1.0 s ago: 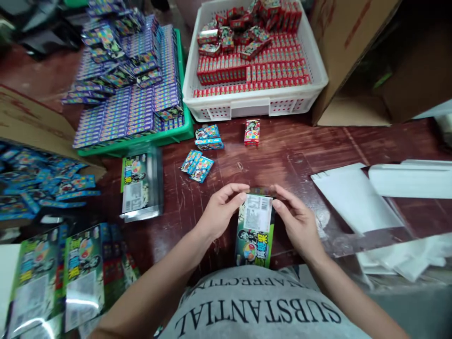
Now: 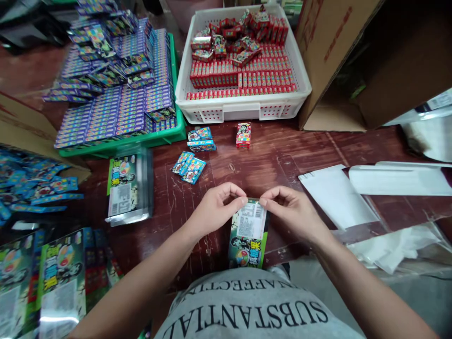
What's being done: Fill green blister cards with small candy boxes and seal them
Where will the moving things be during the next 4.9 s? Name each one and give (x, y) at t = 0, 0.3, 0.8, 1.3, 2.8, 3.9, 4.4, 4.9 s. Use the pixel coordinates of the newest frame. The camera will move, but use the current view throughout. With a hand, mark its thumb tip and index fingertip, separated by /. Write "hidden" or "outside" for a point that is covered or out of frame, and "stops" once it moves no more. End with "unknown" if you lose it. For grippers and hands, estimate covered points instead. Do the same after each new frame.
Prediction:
green blister card: (248, 234) (253, 231) (284, 240) (276, 233) (238, 231) (235, 232) (234, 239) (236, 242)
white sticker sheet: (338, 197) (338, 197) (343, 195) (327, 189) (301, 187) stops
left hand: (249, 199)/(246, 199) (251, 199)/(251, 201) (315, 217)/(317, 220) (302, 205)/(304, 208) (243, 202)/(245, 196) (222, 216)/(212, 204) (223, 210)/(224, 208) (230, 211)/(230, 211)
right hand: (262, 200)/(263, 200) (273, 202)/(266, 206) (310, 172)/(300, 170) (322, 164)/(316, 161) (256, 200)/(247, 175) (242, 213)/(262, 182) (252, 215)/(274, 181) (252, 214)/(277, 172)

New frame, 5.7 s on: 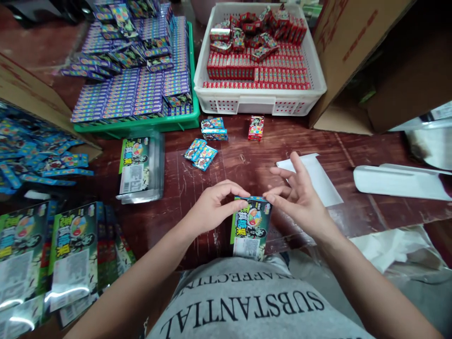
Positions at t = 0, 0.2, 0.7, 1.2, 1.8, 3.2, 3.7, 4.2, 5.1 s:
green blister card: (250, 228) (253, 228) (253, 231) (200, 241) (67, 262) (50, 231) stops
green blister card: (134, 166) (134, 166) (134, 166) (134, 166) (129, 163) (236, 220) (216, 204) (203, 202) (203, 202)
blue candy box: (215, 135) (215, 135) (215, 135) (215, 135) (215, 135) (215, 135) (215, 135) (215, 135) (254, 151)
left hand: (248, 205)/(250, 199) (248, 203)/(250, 202) (251, 202)/(255, 201) (172, 225)/(167, 200) (58, 303)/(39, 280) (236, 231)/(241, 204) (208, 190)/(205, 198) (83, 173)/(75, 158) (183, 88)/(187, 92)
right hand: (272, 201)/(298, 155) (287, 197)/(310, 150) (261, 202)/(255, 167) (205, 204)/(193, 178) (81, 214)/(83, 183) (250, 218)/(255, 218) (214, 192)/(221, 184) (190, 161)/(193, 148) (250, 155)/(249, 147)

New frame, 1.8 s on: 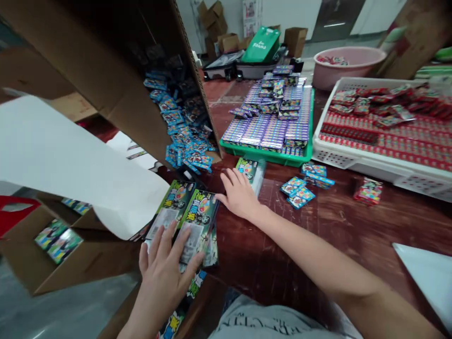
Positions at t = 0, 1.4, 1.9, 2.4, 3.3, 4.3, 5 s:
green blister card: (196, 226) (199, 205) stops
green blister card: (245, 173) (352, 281) (311, 245) (296, 235) stops
blue candy box: (320, 181) (320, 181) (320, 181) (320, 181) (367, 211) (349, 230) (349, 230)
left hand: (194, 254)/(190, 231) (360, 297)/(359, 266) (315, 228)/(303, 233) (226, 171)/(225, 160) (311, 134)/(309, 136) (340, 229)/(345, 196) (375, 248)/(373, 206)
right hand: (216, 198)/(222, 177) (407, 298)/(408, 302) (318, 233)/(319, 227) (305, 194)/(305, 183) (369, 214)/(365, 204) outside unknown

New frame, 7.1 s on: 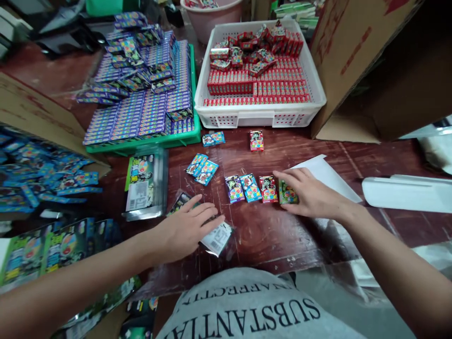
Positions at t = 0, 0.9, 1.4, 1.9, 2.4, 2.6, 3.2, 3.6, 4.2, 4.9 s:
green blister card: (203, 224) (195, 239) (194, 233) (206, 228) (209, 228) (210, 229) (212, 231) (217, 236) (215, 226) (217, 222)
purple candy box: (234, 189) (221, 199) (218, 230) (223, 220) (231, 220) (232, 221) (234, 224) hidden hidden hidden
blue candy box: (251, 187) (245, 189) (252, 221) (259, 229) (251, 218) (251, 220) (256, 226) (256, 223) (245, 219) hidden
red candy box: (268, 188) hidden hidden hidden (264, 215) (264, 216) (268, 216) (269, 215) (259, 211) (247, 208)
green candy box: (287, 191) (268, 194) (269, 195) (269, 195) (269, 195) (269, 195) (269, 195) (269, 195) hidden hidden
left hand: (199, 239)/(225, 223) (201, 255)/(199, 222) (204, 252)/(201, 216) (214, 246)/(213, 209) (217, 246)/(218, 208) (217, 248)/(220, 210) (218, 253)/(222, 211) (221, 259)/(226, 214) (221, 243)/(224, 207) (226, 236)/(223, 202)
right hand: (284, 204)/(274, 175) (238, 217)/(229, 192) (240, 235)/(231, 215) (244, 241)/(229, 210) (259, 232)/(242, 210) (261, 235)/(243, 213) (265, 240)/(244, 217) (266, 241)/(246, 216) (272, 226)/(256, 204) (255, 224)/(244, 203)

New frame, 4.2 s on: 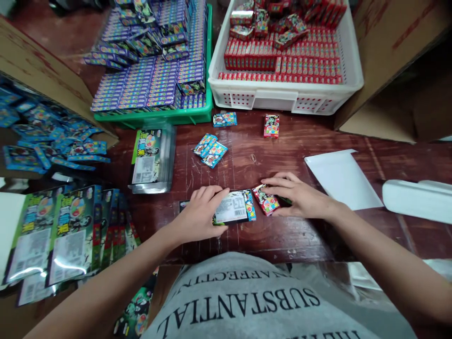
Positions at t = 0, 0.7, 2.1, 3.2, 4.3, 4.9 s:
green blister card: (219, 208) (221, 204) (224, 207) (230, 202) (243, 216) (240, 217)
red candy box: (266, 200) (255, 194) hidden hidden hidden hidden
green candy box: hidden hidden (278, 197) (259, 189) hidden hidden
left hand: (223, 225)/(230, 191) (229, 219)/(230, 186) (228, 222)/(235, 189) (242, 218)/(240, 179) (234, 194)/(232, 172) (233, 181)/(236, 179)
right hand: (278, 216)/(264, 191) (261, 212)/(252, 189) (272, 218)/(259, 179) (272, 202)/(252, 180) (258, 194)/(250, 179) (258, 194)/(251, 181)

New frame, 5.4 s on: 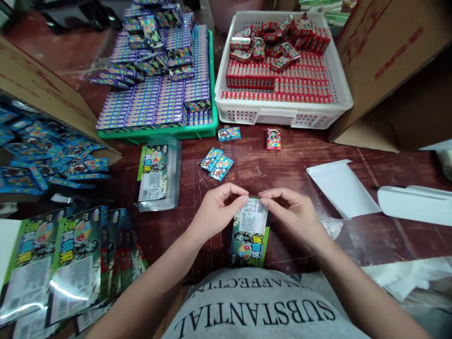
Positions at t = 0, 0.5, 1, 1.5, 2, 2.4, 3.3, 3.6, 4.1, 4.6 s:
green blister card: (250, 232) (249, 234) (255, 228) (253, 223) stops
white sticker sheet: (342, 189) (342, 189) (337, 191) (348, 167) (346, 164) (348, 168) (334, 166) (332, 168) (327, 164) (309, 175)
left hand: (249, 198)/(248, 196) (251, 203)/(250, 200) (280, 187)/(282, 180) (328, 157)/(324, 152) (328, 148)/(321, 148) (335, 148)/(327, 146) (320, 144)/(313, 148) (320, 141)/(310, 146) (314, 141)/(309, 145) (301, 149)/(299, 153)
right hand: (265, 202)/(262, 199) (280, 202)/(270, 195) (334, 168)/(331, 165) (361, 157)/(366, 127) (362, 156)/(362, 159) (366, 158)/(362, 162) (357, 158)/(349, 162) (357, 150)/(349, 162) (351, 143)/(349, 131) (333, 155)/(340, 136)

